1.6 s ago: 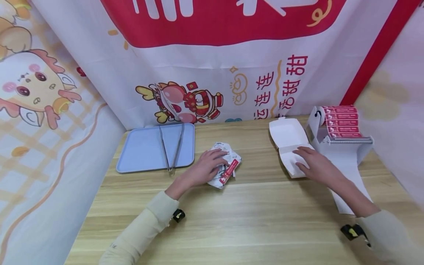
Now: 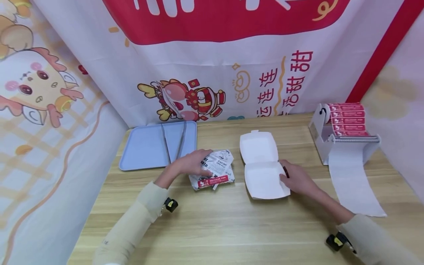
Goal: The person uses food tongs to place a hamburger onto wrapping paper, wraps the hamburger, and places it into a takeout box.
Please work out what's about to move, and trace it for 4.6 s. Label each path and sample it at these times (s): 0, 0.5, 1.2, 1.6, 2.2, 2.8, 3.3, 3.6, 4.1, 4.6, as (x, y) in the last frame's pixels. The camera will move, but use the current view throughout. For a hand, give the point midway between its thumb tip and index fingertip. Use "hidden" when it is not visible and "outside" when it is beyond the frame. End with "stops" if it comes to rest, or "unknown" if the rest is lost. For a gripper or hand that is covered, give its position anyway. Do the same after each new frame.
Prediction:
hamburger wrapped in printed paper: (215, 169) (209, 180) (202, 182) (196, 177) (212, 169) (241, 172) (244, 175) stops
white and red clamshell takeout box: (264, 165) (256, 170) (253, 169) (247, 166) (243, 165) (240, 153) (238, 149) stops
left hand: (209, 162) (207, 171) (203, 178) (197, 172) (213, 163) (242, 163) (242, 167) (240, 161) (237, 167) unknown
right hand: (275, 167) (268, 171) (265, 173) (259, 172) (257, 171) (258, 169) (263, 164) (251, 165) (239, 176) (240, 177)

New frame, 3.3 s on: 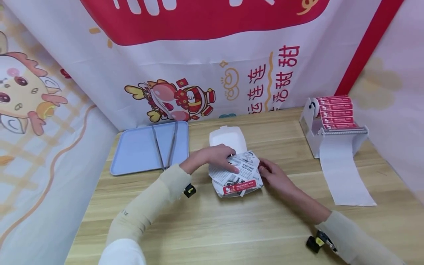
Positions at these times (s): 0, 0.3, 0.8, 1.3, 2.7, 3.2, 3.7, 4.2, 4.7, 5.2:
hamburger wrapped in printed paper: (237, 174) (236, 174) (234, 175) (235, 176) (237, 173) (238, 173) (238, 174) (238, 179) (229, 183) hidden
white and red clamshell takeout box: (230, 148) (226, 148) (226, 148) (226, 148) (230, 149) (231, 149) (231, 150) (232, 164) (233, 170) (233, 171)
right hand: (255, 162) (243, 163) (232, 175) (232, 176) (231, 121) (225, 123) (222, 132) (220, 156) (220, 168) (220, 177)

